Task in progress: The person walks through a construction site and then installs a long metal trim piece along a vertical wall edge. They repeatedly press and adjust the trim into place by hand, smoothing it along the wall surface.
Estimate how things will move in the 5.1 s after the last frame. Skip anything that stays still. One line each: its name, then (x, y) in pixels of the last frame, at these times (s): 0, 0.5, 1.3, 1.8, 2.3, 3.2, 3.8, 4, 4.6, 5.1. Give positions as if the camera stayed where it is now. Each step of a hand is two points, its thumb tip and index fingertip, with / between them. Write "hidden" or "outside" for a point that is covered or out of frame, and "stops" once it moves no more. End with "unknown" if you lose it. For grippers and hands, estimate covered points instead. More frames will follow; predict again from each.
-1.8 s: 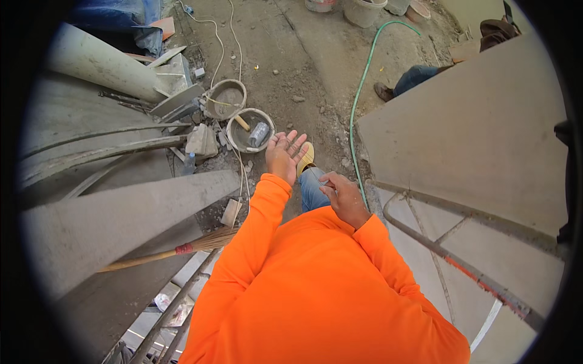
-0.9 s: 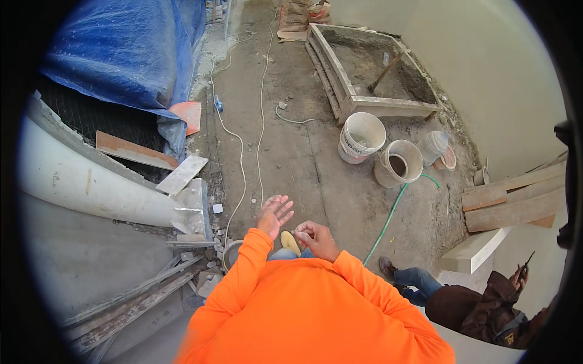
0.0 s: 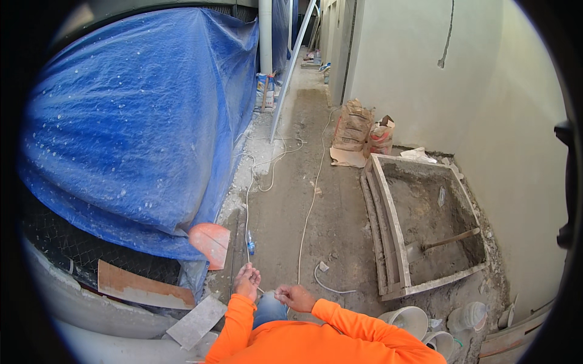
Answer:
bunch of metal nails: (250, 277) (245, 189) (295, 123) (311, 97) (307, 82) (300, 71) (295, 51) (293, 52) (299, 48) (294, 43)
left hand: (249, 267)/(249, 264) (241, 181)/(243, 181) (293, 120)/(294, 120) (309, 95)/(310, 95) (306, 80)/(307, 80) (299, 69)/(299, 70) (293, 50)/(294, 50) (291, 50)/(292, 50) (298, 46)/(296, 46) (293, 41)/(292, 42)
right hand: (278, 296)/(278, 295) (288, 201)/(287, 197) (330, 128)/(331, 130) (329, 104)/(330, 106) (329, 77)/(329, 78) (319, 62)/(320, 63) (316, 53)/(316, 54) stops

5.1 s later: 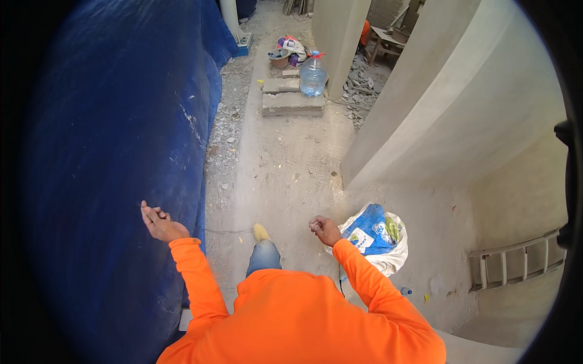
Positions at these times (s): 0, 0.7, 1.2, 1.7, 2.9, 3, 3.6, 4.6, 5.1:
thin tie wire: (232, 231) (282, 97) (304, 52) (375, 45) hidden hidden hidden hidden hidden
left hand: (147, 208)/(145, 200) (242, 70)/(242, 69) (297, 52)/(298, 52) (355, 39)/(356, 41) (403, 32)/(403, 32) (405, 37)/(405, 38) (392, 69)/(390, 69) stops
right hand: (311, 227)/(312, 226) (311, 225)/(310, 226) (335, 150)/(334, 152) (349, 135)/(347, 138) (397, 117)/(395, 116) (389, 116)/(387, 115) (379, 113)/(377, 115) (364, 130)/(361, 135) (373, 130)/(367, 133)

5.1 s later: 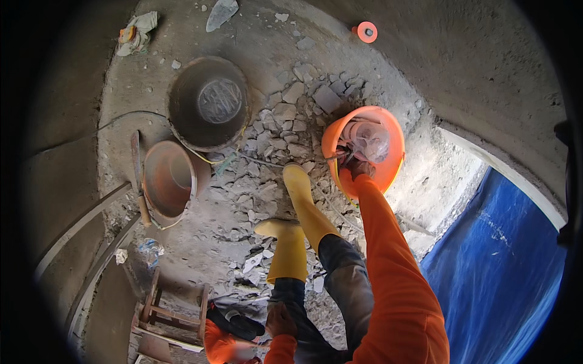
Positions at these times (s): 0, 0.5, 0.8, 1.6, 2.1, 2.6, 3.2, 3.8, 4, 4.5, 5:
red-handled pincers: hidden hidden hidden (343, 160) (343, 160) (343, 160) (343, 160) (331, 157) (335, 160) (357, 166) (273, 331)
bunch of metal nails: hidden hidden hidden (291, 345) (289, 353) (286, 358) (221, 334) (228, 333) (230, 333) (235, 332) outside
left hand: (283, 305)/(282, 304) (288, 303)/(287, 302) (289, 303)/(288, 300) (309, 345)/(303, 339) (303, 351)/(295, 346) (292, 354)/(290, 344) (215, 327)/(218, 325) (241, 332)/(244, 332) (244, 330)/(245, 329) (230, 329)/(231, 327) outside
right hand: (348, 161)/(356, 160) (356, 175)/(364, 169) (368, 178)/(364, 175) (316, 342)/(311, 337) (323, 349)/(319, 343) (300, 357)/(294, 349) (336, 168)/(336, 165) (329, 159)/(326, 153) (343, 170)/(339, 167) (374, 178)/(374, 167) (441, 299)/(438, 277)

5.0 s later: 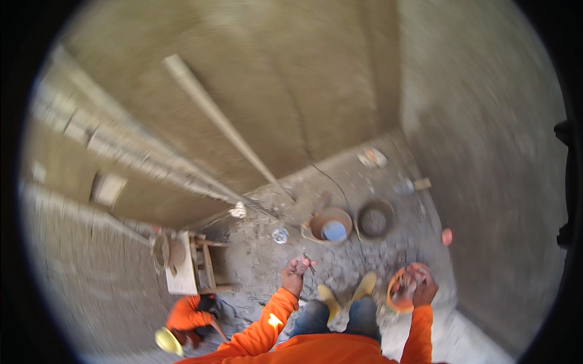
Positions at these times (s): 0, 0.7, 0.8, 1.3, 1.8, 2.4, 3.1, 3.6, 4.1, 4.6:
long metal trim bar: (146, 136) (146, 136) (146, 136) (146, 136) (146, 136) (146, 136) (146, 136) (146, 136) (146, 136) (111, 86)
red-handled pincers: (355, 281) (211, 256) (198, 260) (196, 237) (283, 204) (301, 199) (227, 222) (150, 199) (155, 217) hidden
bunch of metal nails: (306, 264) (188, 285) (189, 290) (173, 287) (181, 289) (201, 272) (196, 275) hidden hidden hidden
left hand: (305, 261)/(307, 261) (189, 284)/(192, 281) (188, 289)/(192, 286) (173, 286)/(176, 283) (178, 290)/(180, 287) (200, 275)/(199, 271) (194, 267)/(197, 266) (159, 209)/(166, 203) (153, 217)/(158, 214) (163, 230)/(166, 229)
right hand: (417, 273)/(418, 272) (200, 222)/(208, 229) (185, 222)/(193, 231) (192, 199)/(194, 210) (266, 178)/(274, 180) (291, 198)/(298, 195) (225, 219)/(228, 218) (154, 177)/(155, 184) (165, 161)/(165, 155) (157, 128)/(160, 120)

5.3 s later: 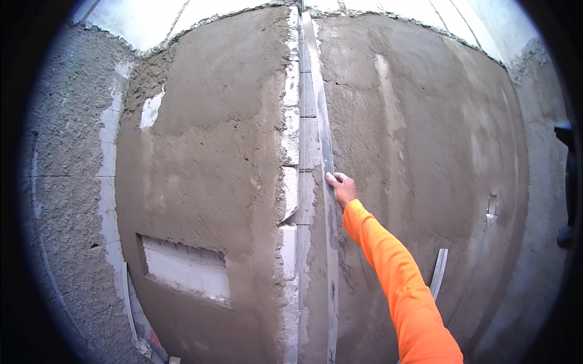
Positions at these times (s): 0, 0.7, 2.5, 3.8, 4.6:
long metal trim bar: (328, 177) (302, 157) (300, 250) (305, 264) (291, 268)
red-handled pincers: hidden hidden (277, 319) (307, 277) (296, 281)
left hand: outside outside (285, 317)/(278, 317) (300, 285)/(288, 286) (304, 287)/(282, 285)
right hand: (327, 174)/(331, 176) (300, 149)/(303, 152) (305, 157)/(305, 159) (320, 207)/(316, 204) (302, 306)/(301, 294)

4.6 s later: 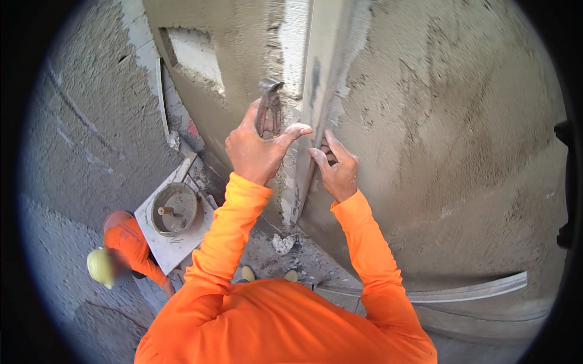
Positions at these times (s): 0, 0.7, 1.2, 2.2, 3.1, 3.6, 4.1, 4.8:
long metal trim bar: (319, 77) (364, 113) (357, 156) (399, 92) (357, 19) outside outside (299, 38)
red-handled pincers: (269, 114) (162, 265) (166, 249) (172, 255) stops
left hand: (309, 126)/(274, 104) (161, 256)/(165, 261) (179, 252)/(174, 258) (172, 243)/(176, 247) (214, 237)/(216, 238) (268, 189)/(269, 186) (228, 166)/(225, 156) (306, 206)/(305, 206)
right hand: (311, 152)/(324, 131) (344, 150)/(347, 151) (369, 148)/(389, 139) (343, 153)/(348, 149) (314, 155)/(329, 139) (304, 147)/(318, 129) (302, 139)/(315, 119) (301, 142)/(313, 121)

